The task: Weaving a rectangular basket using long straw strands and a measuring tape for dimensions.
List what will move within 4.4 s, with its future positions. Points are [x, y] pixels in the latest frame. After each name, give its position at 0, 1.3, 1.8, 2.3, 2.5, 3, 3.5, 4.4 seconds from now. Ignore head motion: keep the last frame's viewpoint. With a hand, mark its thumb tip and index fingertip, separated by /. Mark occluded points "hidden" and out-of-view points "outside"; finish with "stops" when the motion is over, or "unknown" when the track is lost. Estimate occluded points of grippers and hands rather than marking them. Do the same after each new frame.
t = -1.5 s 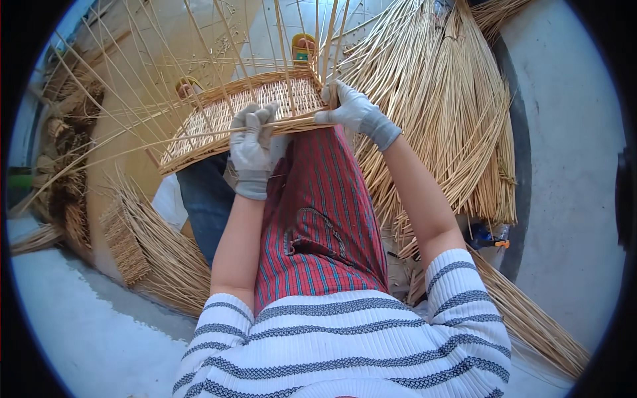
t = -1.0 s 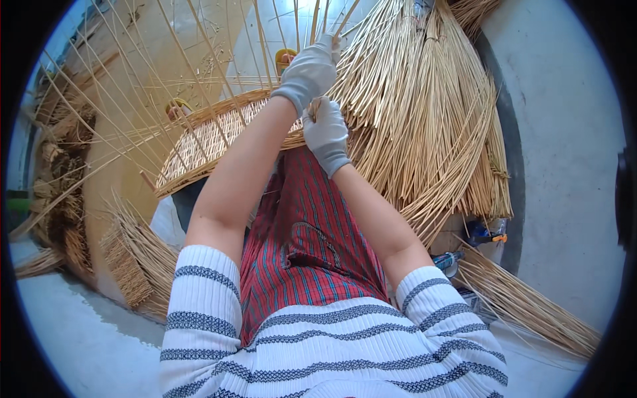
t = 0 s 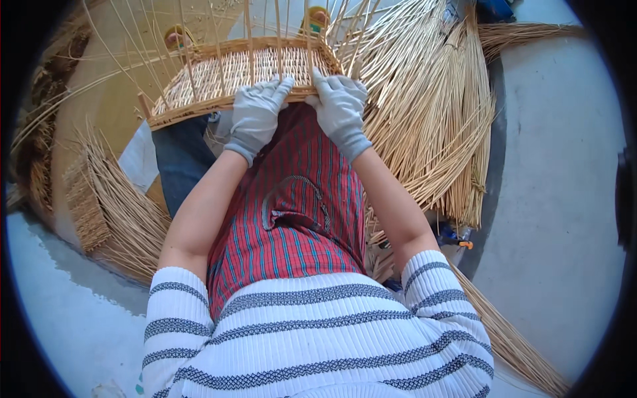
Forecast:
rectangular woven straw basket: [244, 78] [259, 74] [273, 71] stops
left hand: [282, 104]/[286, 78] [268, 97]/[275, 76] stops
right hand: [308, 98]/[314, 70] [338, 127]/[349, 113] [383, 161]/[398, 157] [413, 177]/[418, 172] [409, 175]/[416, 170] [402, 175]/[411, 175] [405, 176]/[414, 170] [393, 174]/[400, 173]

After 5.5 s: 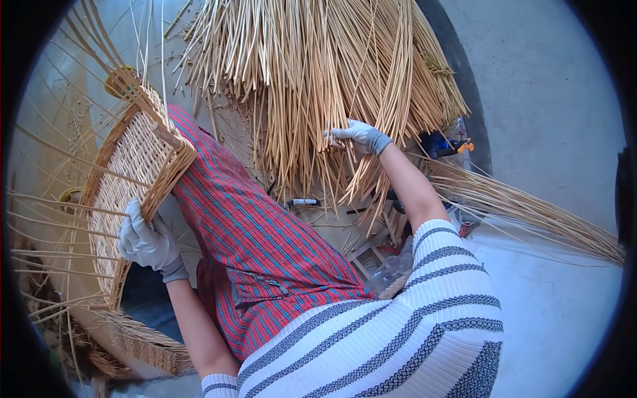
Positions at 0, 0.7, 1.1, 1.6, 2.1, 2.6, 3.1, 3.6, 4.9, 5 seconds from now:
rectangular woven straw basket: [131, 184] [130, 182] [128, 185] [123, 190] [123, 190] [123, 190] [123, 190] [121, 202] [117, 210] [113, 222]
small bunch of long straw strands: [331, 104] [329, 97] [343, 87] [300, 164] [253, 200] [285, 204] [240, 248] stops
long straw strand: hidden hidden hidden hidden hidden hidden [198, 383] [199, 109] [114, 185] [107, 195]
left hand: [148, 209]/[132, 200] [150, 208]/[134, 197] [153, 216]/[132, 204] [312, 197]/[301, 191] [232, 350]/[227, 340] [167, 334]/[160, 328] [175, 295]/[172, 283] [85, 237]/[65, 218] [80, 239]/[61, 227] [65, 218]/[49, 198]
right hand: [332, 132]/[327, 130] [322, 124]/[322, 127] [348, 111]/[340, 114] [274, 249]/[267, 251] [267, 196]/[242, 209] [239, 305]/[225, 301] [181, 284]/[169, 270] [178, 113]/[186, 112] [147, 182]/[159, 169] [147, 187]/[159, 169]

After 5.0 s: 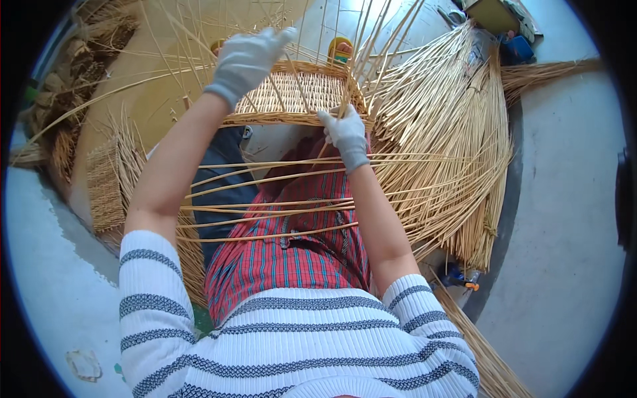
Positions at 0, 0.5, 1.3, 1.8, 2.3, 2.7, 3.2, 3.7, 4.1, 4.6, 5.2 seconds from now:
long straw strand: [350, 85] [438, 134] [434, 114] [375, 71] [442, 123] [420, 119] stops
long straw strand: hidden hidden hidden hidden hidden [310, 168] [356, 137] [360, 152] [424, 141] [426, 147] [317, 72]
left hand: [281, 49]/[291, 30] [303, 49]/[317, 10] [328, 104]/[321, 100] [323, 102]/[319, 109] [334, 100]/[317, 112] [273, 168]/[270, 161] [274, 152]/[271, 147] [282, 154]/[278, 149] [282, 172]/[287, 166] [295, 105]/[285, 98] [300, 104]/[298, 111]
right hand: [321, 111]/[334, 114] [424, 129]/[422, 121] [401, 110]/[400, 113] [370, 65]/[390, 50] [413, 119]/[401, 115] [353, 156]/[340, 160] [309, 174]/[296, 173] [332, 146]/[330, 136] [416, 133]/[413, 132] [406, 136]/[406, 132] [319, 26]/outside

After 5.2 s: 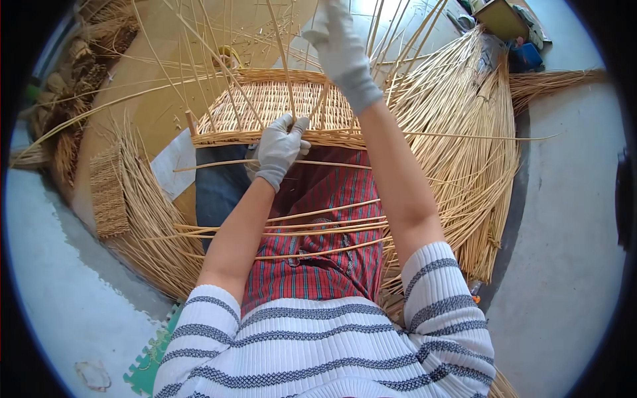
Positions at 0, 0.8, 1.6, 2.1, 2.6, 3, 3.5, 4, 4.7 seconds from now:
rectangular woven straw basket: [284, 109] [285, 106] [299, 113] [291, 111] [286, 115] [292, 121] [300, 128] [289, 111] [296, 108]
blue measuring tape: hidden hidden hidden hidden hidden hidden hidden [331, 153] [309, 151]
long straw strand: [326, 88] [352, 71] [451, 146] [400, 80] hidden hidden hidden hidden hidden
left hand: [308, 120]/[306, 127] [310, 124]/[307, 129] [321, 104]/[309, 95] [359, 128]/[354, 128] [287, 190]/[285, 181] [199, 126]/[195, 120] [197, 117]/[201, 122] [194, 103]/[207, 117] [183, 106]/[201, 110]
right hand: [330, 40]/[331, 8] [346, 79]/[353, 56] [424, 134]/[429, 131] [412, 106]/[421, 101] [293, 170]/[293, 162] [271, 162]/[269, 154] [271, 169]/[269, 162] [312, 155]/[310, 121] [293, 150]/[299, 122]

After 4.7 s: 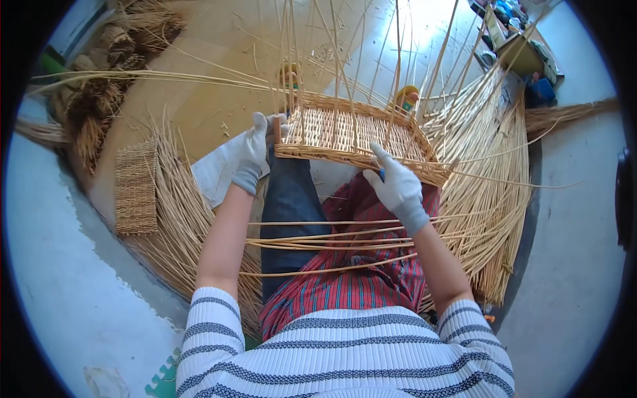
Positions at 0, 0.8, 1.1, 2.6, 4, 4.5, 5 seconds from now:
blue measuring tape: [382, 175] [460, 179] [477, 172] [411, 231] [405, 273] stops
long straw strand: hidden hidden hidden hidden [432, 170] [461, 183] [405, 132]
left hand: [262, 113]/[276, 120] [275, 134]/[276, 138] [262, 113]/[263, 114] [321, 131]/[330, 112] [393, 140]/[392, 137] [477, 183]/[489, 148] [343, 160]/[332, 125]
right hand: [369, 173]/[375, 148] [437, 173]/[453, 176] [462, 162]/[466, 162] [401, 232]/[398, 221] [441, 157]/[444, 145] [430, 146]/[433, 150] [395, 159]/[407, 138]

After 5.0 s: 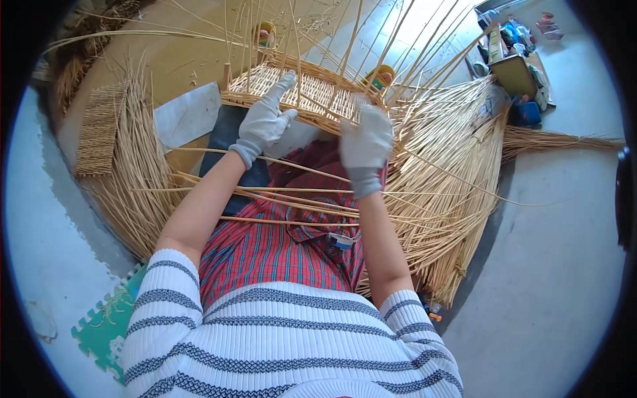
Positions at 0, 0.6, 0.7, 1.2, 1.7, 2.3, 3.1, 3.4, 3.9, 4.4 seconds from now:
rectangular woven straw basket: [309, 95] [307, 97] [304, 99] [304, 99] [307, 96] [302, 95] [308, 95] [312, 95] [312, 95] [324, 101]
long straw strand: [314, 171] [314, 171] [314, 171] [313, 139] [407, 150] [398, 141] [395, 138] [423, 141] [404, 49] hidden
left hand: [294, 112]/[290, 76] [315, 126]/[311, 96] [316, 127]/[312, 99] [267, 138]/[275, 129] [279, 116]/[287, 83] [320, 99]/[320, 96] [326, 107]/[315, 108] [318, 99]/[306, 105] [352, 113]/[345, 121] [332, 142]/[333, 121]
right hand: [349, 121]/[365, 102] [321, 129]/[319, 108] [313, 143]/[311, 121] [369, 144]/[367, 141] [392, 139]/[394, 138] [385, 132]/[384, 133] [399, 134]/[400, 127] [392, 135]/[391, 131] [387, 73]/[409, 56] [326, 183]/[329, 175]

